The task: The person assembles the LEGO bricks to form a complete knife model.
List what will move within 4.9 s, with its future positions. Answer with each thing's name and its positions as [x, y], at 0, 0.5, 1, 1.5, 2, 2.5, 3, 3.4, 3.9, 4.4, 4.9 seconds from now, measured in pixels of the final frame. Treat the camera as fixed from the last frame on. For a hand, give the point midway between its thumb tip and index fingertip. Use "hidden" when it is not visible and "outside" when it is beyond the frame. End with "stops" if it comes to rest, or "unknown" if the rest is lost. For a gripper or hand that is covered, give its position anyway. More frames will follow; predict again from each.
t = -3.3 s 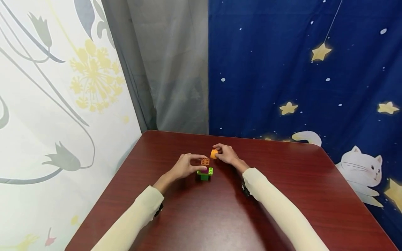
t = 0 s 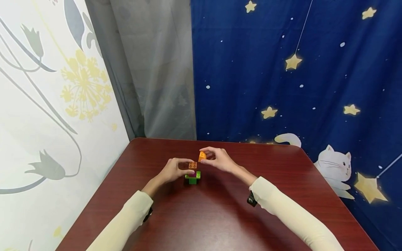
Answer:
orange curved LEGO brick: [202, 157] [198, 158] [195, 159] stops
right hand: [196, 157] [192, 159] [188, 160] [186, 161] stops

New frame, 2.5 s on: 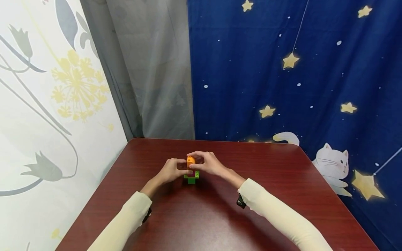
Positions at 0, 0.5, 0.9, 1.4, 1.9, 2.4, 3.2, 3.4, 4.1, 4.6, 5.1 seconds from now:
orange curved LEGO brick: [191, 160] [191, 161] [191, 161] [191, 162] [191, 162] [191, 161] [191, 160] [191, 160] [202, 152] [212, 151] [216, 153]
green, pink and brown LEGO assembly: [192, 175] [191, 175] [191, 176] [192, 176] [191, 175] [191, 176] [191, 175] [192, 175] [202, 170] [212, 169] [215, 170]
left hand: [188, 169] [188, 169] [189, 169] [189, 170] [188, 169] [187, 168] [186, 173] [186, 172] [195, 167] [205, 165] [209, 166]
right hand: [184, 162] [185, 162] [185, 162] [185, 162] [184, 163] [184, 163] [190, 169] [190, 169] [202, 162] [211, 161] [215, 162]

